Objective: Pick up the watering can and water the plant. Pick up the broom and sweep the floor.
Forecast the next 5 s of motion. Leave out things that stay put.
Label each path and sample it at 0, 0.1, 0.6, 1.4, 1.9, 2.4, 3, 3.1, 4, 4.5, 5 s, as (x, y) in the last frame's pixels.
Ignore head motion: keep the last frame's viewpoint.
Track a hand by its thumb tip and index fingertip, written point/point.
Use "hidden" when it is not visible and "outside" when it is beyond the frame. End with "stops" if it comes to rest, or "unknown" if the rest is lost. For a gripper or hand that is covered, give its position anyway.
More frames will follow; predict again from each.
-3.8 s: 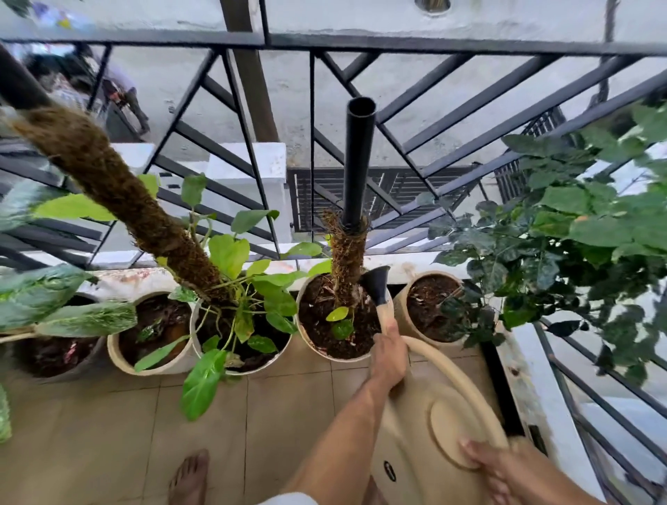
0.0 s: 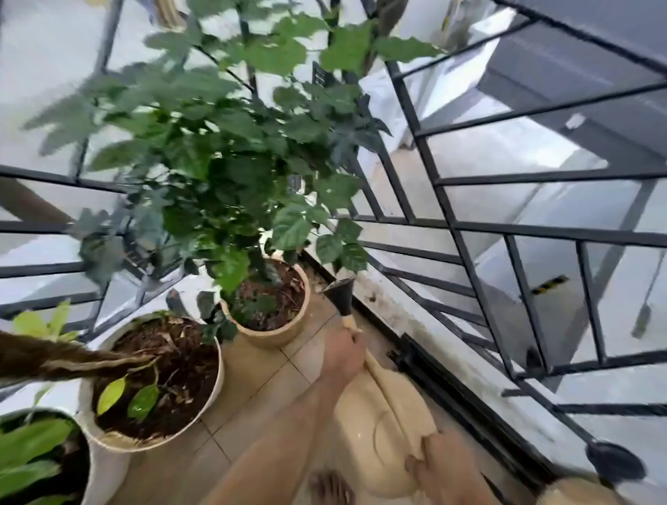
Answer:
beige watering can with black nozzle: (384, 425) (408, 418) (445, 404) (448, 401) (448, 401) hidden hidden hidden hidden hidden hidden
left hand: (364, 334)/(362, 347) (377, 328)/(374, 343) (460, 360)/(427, 333) (357, 377)/(348, 392) unknown
right hand: (407, 451)/(423, 448) (425, 446)/(439, 443) (455, 409)/(463, 414) (590, 424)/(601, 445) unknown

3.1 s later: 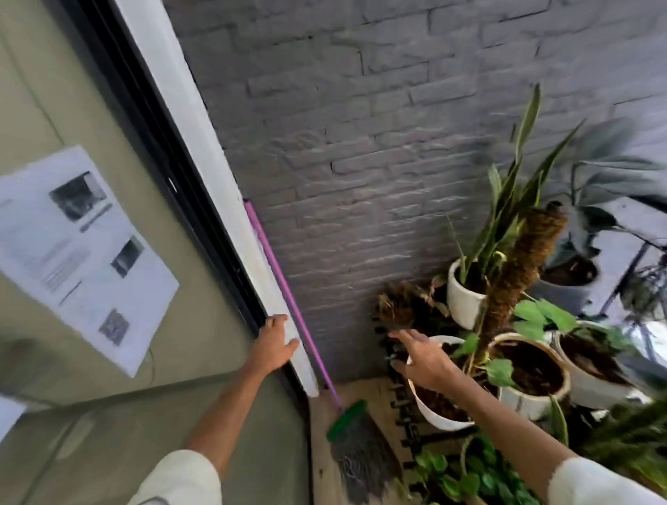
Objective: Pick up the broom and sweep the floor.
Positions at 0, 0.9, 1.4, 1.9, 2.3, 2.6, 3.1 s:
pink-handled mop broom with green and grey head: (299, 321) (299, 321) (329, 315) (351, 359) (331, 433) outside outside
left hand: (295, 345)/(283, 324) (282, 236)/(267, 250) (327, 212)/(315, 225) (381, 294)/(361, 310) (360, 418)/(315, 459) outside unknown
right hand: (393, 367)/(392, 338) (323, 301)/(328, 274) (345, 307)/(359, 278) (344, 353)/(378, 336) (314, 467)/(326, 474) outside outside

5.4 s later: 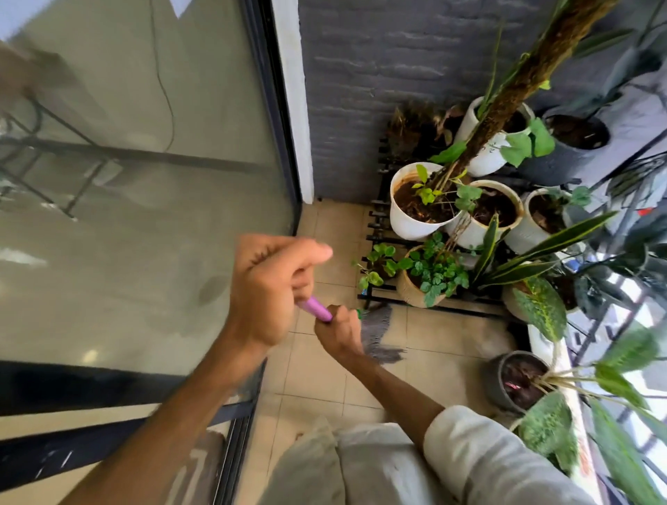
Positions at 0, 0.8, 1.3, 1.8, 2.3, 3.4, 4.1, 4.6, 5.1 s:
pink-handled mop broom with green and grey head: (321, 312) (496, 277) (509, 287) (421, 297) (280, 299) (401, 278) (465, 349) outside (600, 393)
left hand: (327, 246)/(294, 290) (564, 210)/(528, 226) (531, 248)/(514, 270) (435, 271)/(407, 294) (349, 210)/(299, 236) (469, 218)/(426, 220) (632, 373)/(579, 343) outside outside
right hand: (323, 317)/(325, 319) (466, 297)/(471, 303) (484, 304)/(482, 308) unknown

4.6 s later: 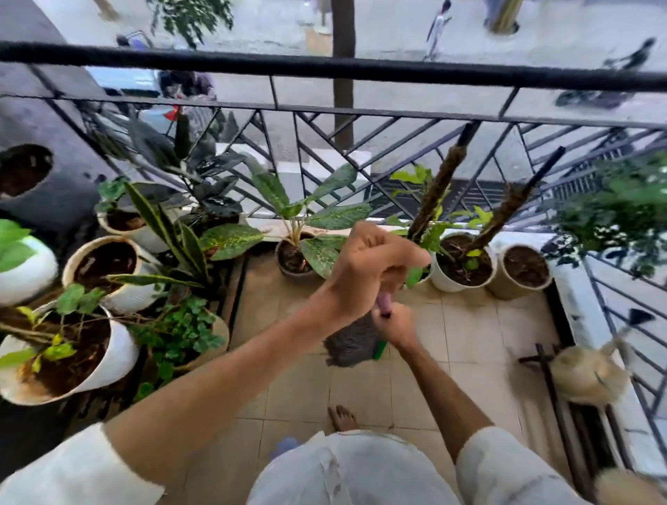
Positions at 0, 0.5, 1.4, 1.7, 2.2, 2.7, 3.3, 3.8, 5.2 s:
pink-handled mop broom with green and grey head: (385, 307) (274, 277) (338, 241) (484, 244) (585, 264) (518, 260) (249, 327) (467, 346) (516, 380)
left hand: (427, 263)/(392, 291) (192, 207)/(155, 230) (347, 155)/(325, 171) (548, 165)/(520, 178) (612, 218)/(614, 223) (586, 193)/(584, 210) (264, 260)/(219, 316) (625, 317)/(580, 341) outside
right hand: (373, 312)/(381, 326) (290, 294)/(299, 297) (334, 268)/(338, 278) (459, 274)/(463, 283) (552, 290)/(555, 296) (469, 285)/(471, 290) (251, 331)/(257, 338) (419, 342)/(420, 351) (435, 346)/(444, 358)

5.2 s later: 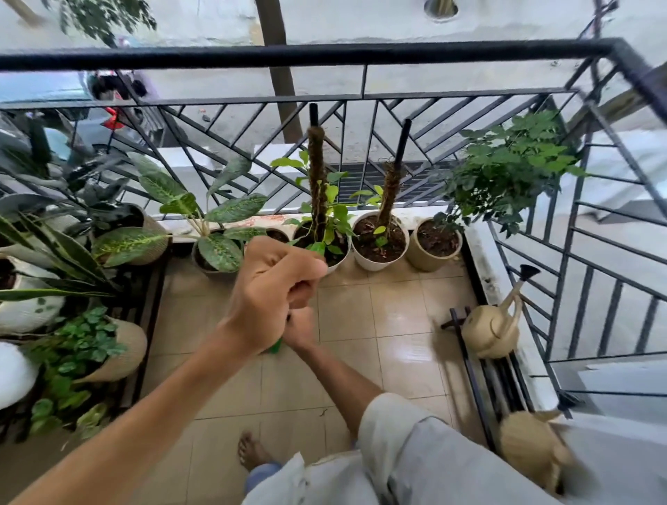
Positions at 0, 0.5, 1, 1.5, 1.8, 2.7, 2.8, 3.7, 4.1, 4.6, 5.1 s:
pink-handled mop broom with green and grey head: (279, 335) (397, 271) (435, 262) (359, 253) (216, 283) (9, 322) (71, 303) (420, 240) (408, 243) (233, 297) (34, 374)
left hand: (324, 266)/(296, 304) (356, 236)/(344, 263) (423, 233)/(413, 249) (342, 201)/(321, 223) (126, 241)/(88, 273) outside outside (396, 197)/(386, 215) (378, 200)/(365, 216) (126, 272)/(106, 309) outside
right hand: (276, 319)/(279, 328) (397, 282)/(405, 286) (428, 279)/(436, 281) (354, 271)/(363, 276) (250, 294)/(260, 294) (88, 329)/(96, 329) (129, 316)/(138, 316) (423, 265)/(428, 267) (404, 269)/(409, 273) (264, 318)/(270, 317) (113, 363)/(125, 360)

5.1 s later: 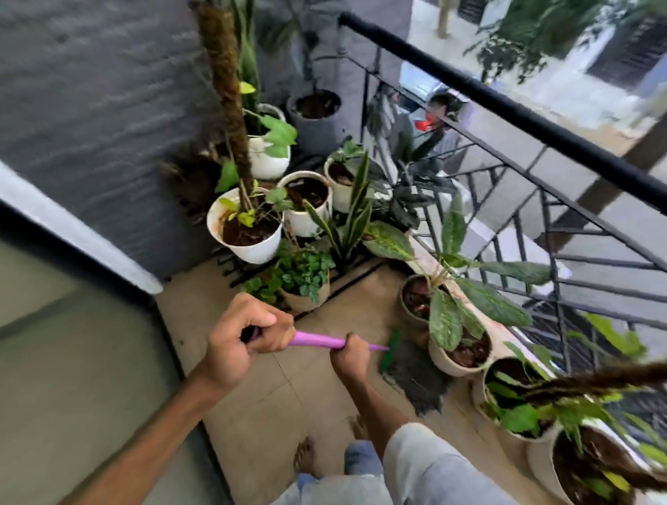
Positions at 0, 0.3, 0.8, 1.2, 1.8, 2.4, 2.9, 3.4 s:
pink-handled mop broom with green and grey head: (328, 342) (305, 298) (340, 269) (246, 323) (38, 376) (6, 209) outside outside
left hand: (279, 311)/(243, 337) (260, 276)/(244, 299) (292, 247)/(287, 284) (165, 259)/(159, 295) outside outside outside outside
right hand: (336, 348)/(340, 352) (318, 316)/(322, 316) (352, 281)/(354, 284) (262, 343)/(270, 347) (111, 367)/(121, 368) (70, 246)/(82, 245) (29, 190)/(30, 188) outside

